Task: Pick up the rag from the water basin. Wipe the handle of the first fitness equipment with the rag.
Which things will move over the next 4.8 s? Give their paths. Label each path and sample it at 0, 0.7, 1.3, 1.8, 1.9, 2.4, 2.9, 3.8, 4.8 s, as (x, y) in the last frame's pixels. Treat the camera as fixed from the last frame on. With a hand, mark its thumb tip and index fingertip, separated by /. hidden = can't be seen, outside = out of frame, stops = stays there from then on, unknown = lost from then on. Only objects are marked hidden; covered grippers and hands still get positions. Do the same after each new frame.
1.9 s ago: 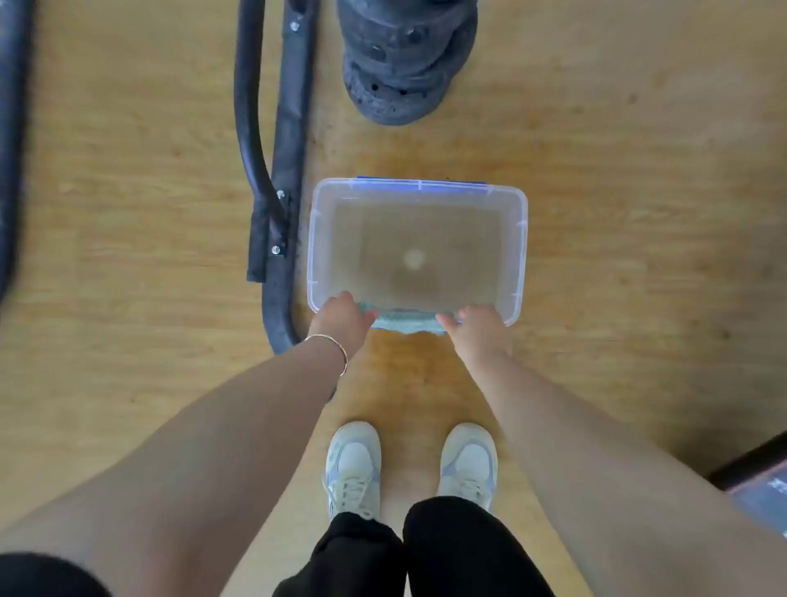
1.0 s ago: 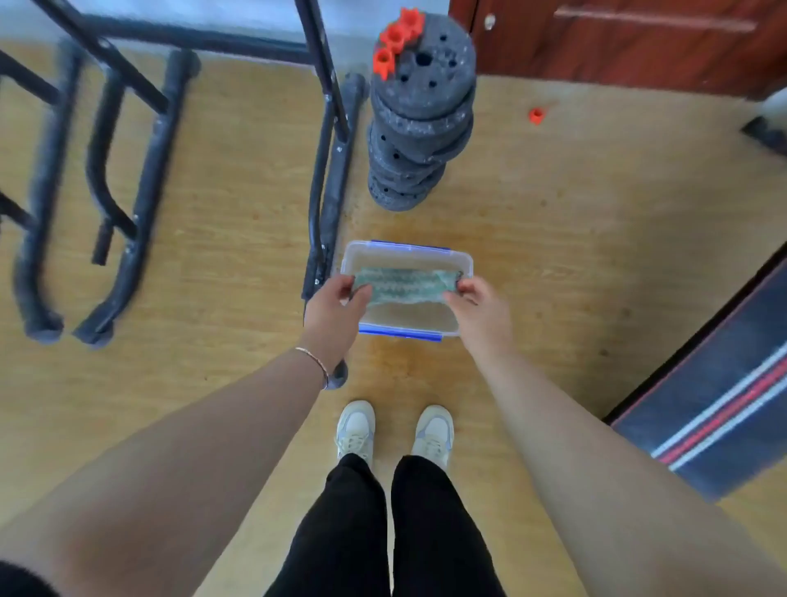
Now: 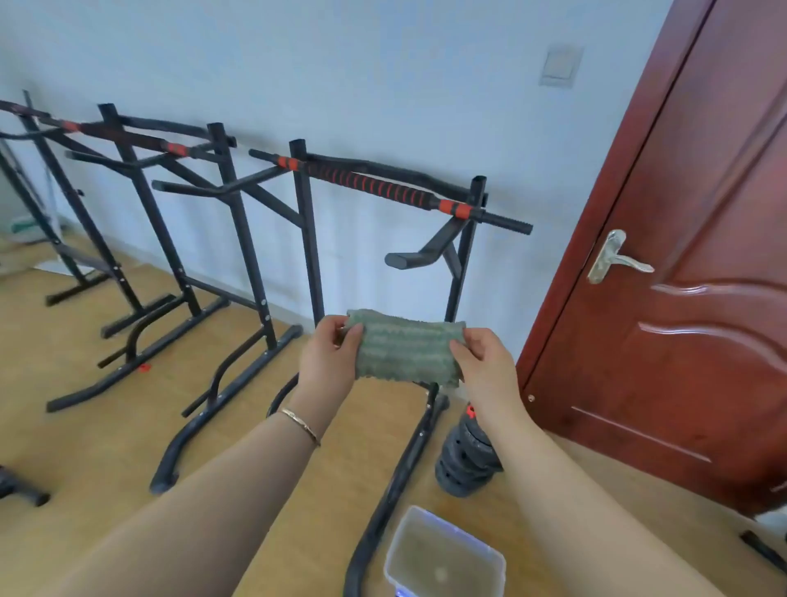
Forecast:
green striped rag: (407, 348) (240, 216) (333, 182) (432, 192) (451, 199) (507, 223) (496, 233) stops
black and red barbell bar with foam grip: (369, 185) (369, 185) (369, 185) (369, 185) (369, 185) (369, 185) (479, 218) (382, 188) (375, 192)
left hand: (360, 325)/(358, 328) (195, 186)/(201, 191) (305, 150)/(305, 145) (419, 154)/(427, 158) (442, 157)/(454, 164) (514, 190)/(534, 189) (481, 208)/(485, 211) (479, 212)/(462, 210) (450, 208)/(479, 205)
right hand: (456, 343)/(457, 337) (294, 209)/(286, 200) (365, 179)/(357, 164) (458, 208)/(457, 191) (472, 214)/(477, 198) (505, 249)/(519, 237) (491, 227)/(509, 210) (498, 204)/(510, 224) (491, 209)/(496, 228)

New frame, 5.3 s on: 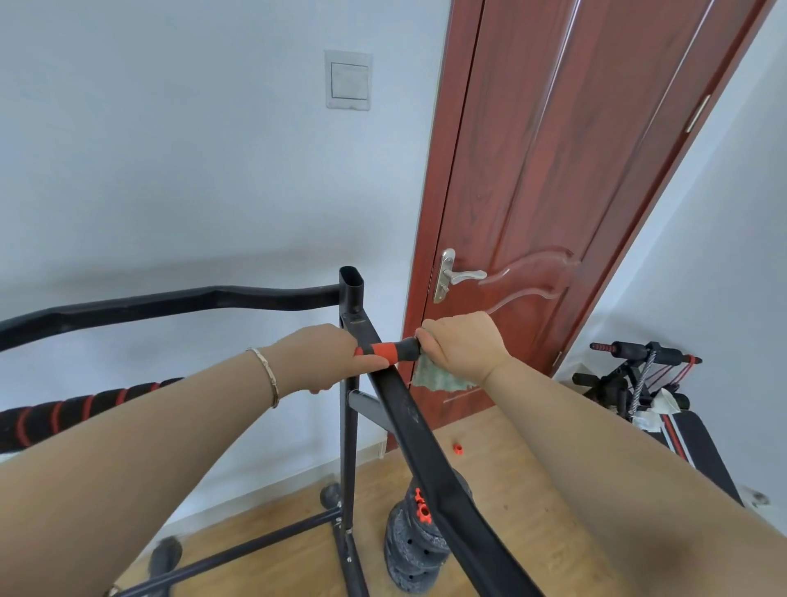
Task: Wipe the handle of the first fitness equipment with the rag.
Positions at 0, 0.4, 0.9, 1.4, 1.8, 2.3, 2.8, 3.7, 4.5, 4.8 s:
green striped rag: (440, 370) (449, 360) (377, 366) (374, 370) (390, 359) (378, 357) (339, 349) (357, 357) (353, 351) (340, 334)
black and red barbell bar with foam grip: (148, 393) (154, 398) (92, 396) (66, 391) (91, 377) (96, 375) (73, 376) (67, 378) (78, 388) (96, 395)
left hand: (379, 362)/(343, 371) (371, 356)/(359, 351) (357, 360)/(312, 375) (339, 356)/(299, 369) (350, 355)/(301, 357) (319, 362)/(292, 359) (304, 346)/(269, 356) (306, 360)/(271, 358) (283, 368)/(250, 360) (296, 379)/(263, 370)
right hand: (419, 329)/(436, 342) (415, 319)/(433, 346) (360, 339)/(363, 348) (341, 350)/(370, 343) (342, 319)/(367, 352) (351, 343)/(383, 333) (317, 355)/(345, 325) (331, 367)/(347, 342) (318, 320)/(345, 333) (315, 311)/(342, 318)

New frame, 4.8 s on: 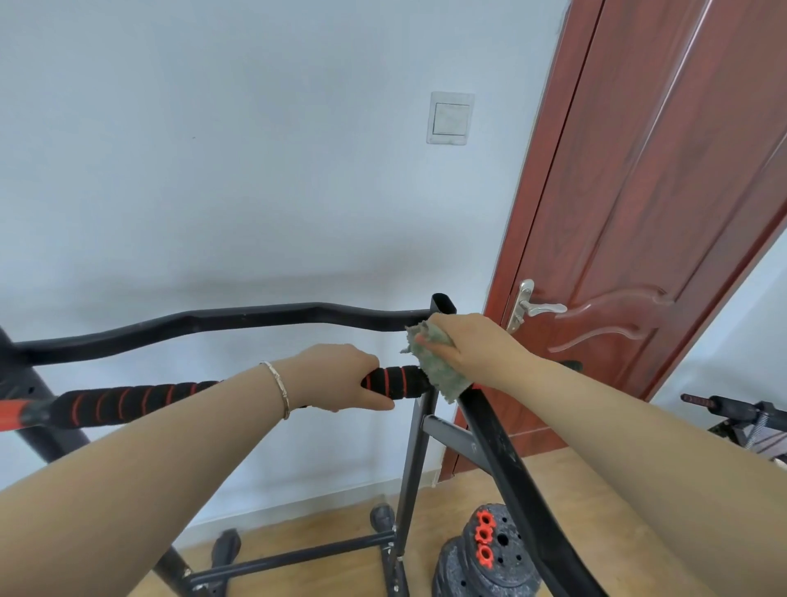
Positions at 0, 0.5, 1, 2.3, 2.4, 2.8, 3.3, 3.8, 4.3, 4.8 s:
green striped rag: (438, 361) (447, 383) (438, 380) (387, 381) (391, 385) (383, 380) (408, 393) (398, 410) (410, 376) (413, 370)
black and red barbell bar with foam grip: (234, 394) (243, 392) (243, 392) (269, 380) (267, 381) (269, 387) (265, 396) (271, 398) (267, 400) (264, 396)
left hand: (393, 400)/(361, 387) (418, 358)/(412, 360) (417, 339)/(410, 345) (323, 367)/(330, 355) (327, 369)/(329, 361) (340, 357)/(307, 390) (302, 401)/(312, 374) (302, 390)/(319, 364) (330, 368)/(323, 366) (381, 339)/(367, 347)
right hand: (417, 336)/(440, 345) (452, 354)/(449, 362) (447, 338)/(450, 344) (369, 394)/(388, 367) (369, 394)/(388, 375) (363, 402)/(386, 375) (354, 393)/(385, 395) (358, 394)/(375, 376) (376, 301)/(394, 341) (412, 307)/(397, 314)

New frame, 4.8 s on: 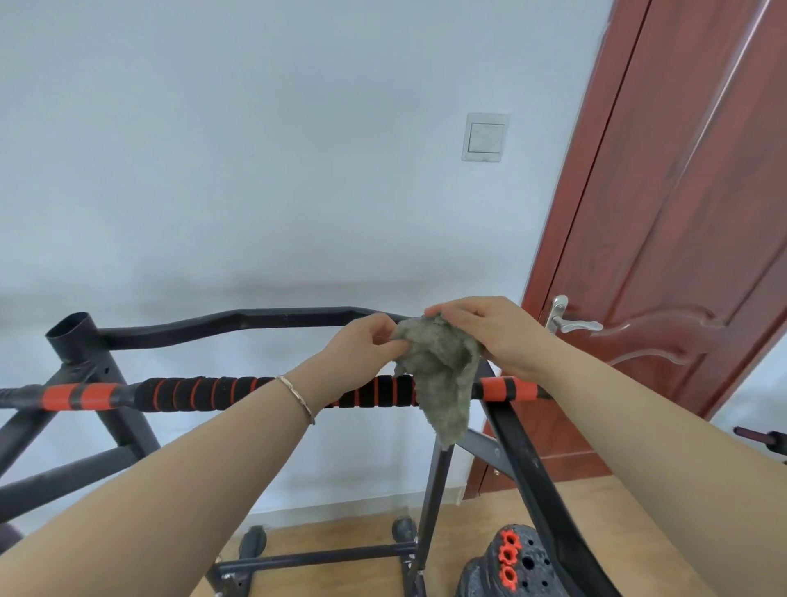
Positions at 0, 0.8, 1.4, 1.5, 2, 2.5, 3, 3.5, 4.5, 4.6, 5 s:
green striped rag: (440, 370) (419, 392) (415, 386) (397, 400) (394, 394) (414, 399) (384, 394) (394, 398) (388, 403) (392, 409) (380, 401)
black and red barbell bar with foam grip: (299, 393) (299, 393) (299, 393) (299, 393) (305, 379) (310, 381) (303, 385) (302, 389) (300, 398) (301, 397) (308, 395)
left hand: (410, 340)/(397, 348) (375, 345)/(371, 334) (371, 338)/(370, 319) (358, 342)/(354, 339) (328, 371)/(351, 341) (315, 392)/(321, 381) (336, 371)/(310, 385) (316, 380)/(319, 370) (310, 392)/(309, 380) (302, 393)/(320, 368) (320, 375)/(305, 379)
right hand: (442, 311)/(427, 317) (453, 343)/(432, 319) (435, 336)/(427, 321) (395, 384)/(394, 362) (375, 396)/(400, 368) (368, 385)/(401, 386) (387, 374)/(406, 378) (376, 371)/(384, 367) (381, 394)/(388, 380) (386, 396)/(391, 382) (376, 389)/(387, 381)

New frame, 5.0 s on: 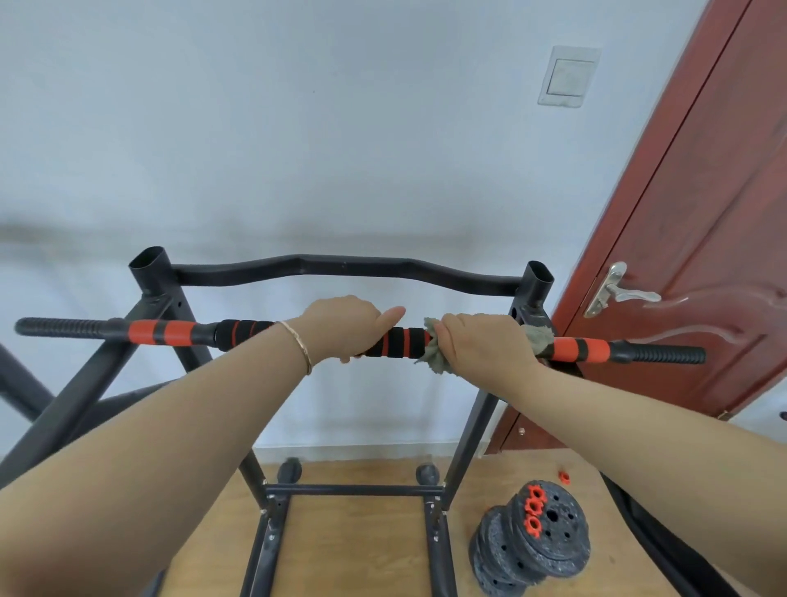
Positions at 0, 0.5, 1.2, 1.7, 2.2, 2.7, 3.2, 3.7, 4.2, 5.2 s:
green striped rag: (445, 352) (467, 367) (455, 357) (472, 367) (466, 361) (451, 357) (443, 354) (436, 351) (453, 358) (447, 363)
left hand: (387, 323)/(369, 325) (367, 349)/(374, 331) (363, 337)/(385, 315) (362, 356)/(367, 336) (370, 336)/(384, 316) (367, 329)/(373, 317) (393, 320)/(358, 351) (375, 311)/(347, 336) (346, 339)/(355, 326) (349, 338)/(361, 312)
right hand: (441, 340)/(453, 333) (448, 328)/(452, 327) (447, 336)/(455, 334) (443, 324)/(453, 333) (442, 326)/(456, 331) (452, 350)/(458, 340) (452, 354)/(458, 342) (442, 355)/(445, 338) (436, 330)/(443, 327) (427, 329)/(435, 330)

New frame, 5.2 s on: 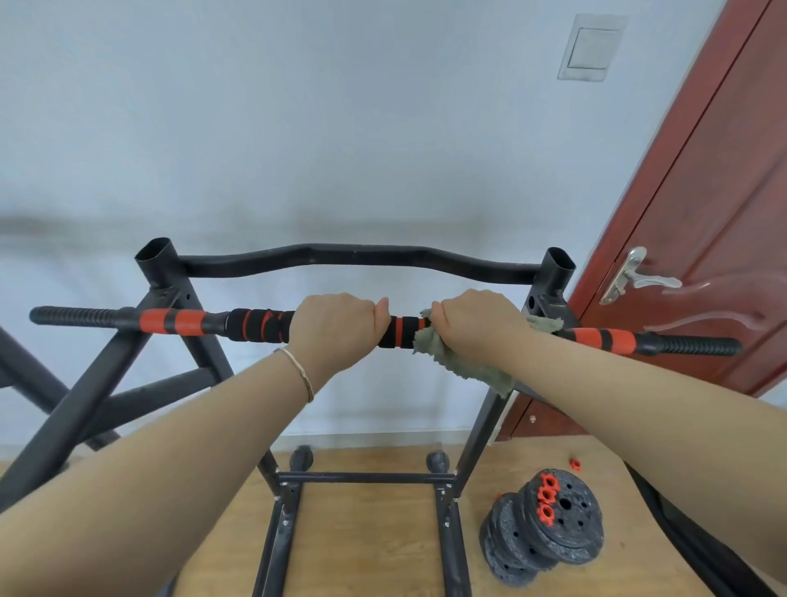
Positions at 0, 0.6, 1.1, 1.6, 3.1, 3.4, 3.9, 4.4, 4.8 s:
green striped rag: (464, 356) (456, 355) (447, 354) (462, 346) (456, 350) (469, 358) (465, 360) (468, 367) (453, 362)
black and red barbell bar with foam grip: (387, 331) (384, 332) (385, 340) (403, 333) (405, 335) (406, 339) (405, 341) (407, 347) (407, 350)
left hand: (362, 330)/(374, 304) (367, 325)/(369, 307) (374, 323)/(356, 327) (392, 302)/(365, 332) (371, 332)/(381, 314) (368, 338)/(372, 325) (378, 330)/(361, 339) (379, 333)/(358, 334) (361, 342)/(365, 323)
right hand: (442, 320)/(451, 322) (451, 334)/(460, 331) (442, 348)/(452, 333) (462, 345)/(465, 328) (451, 339)/(452, 330) (436, 322)/(446, 324) (436, 321)/(444, 325) (428, 328)/(438, 331) (439, 350)/(450, 344)

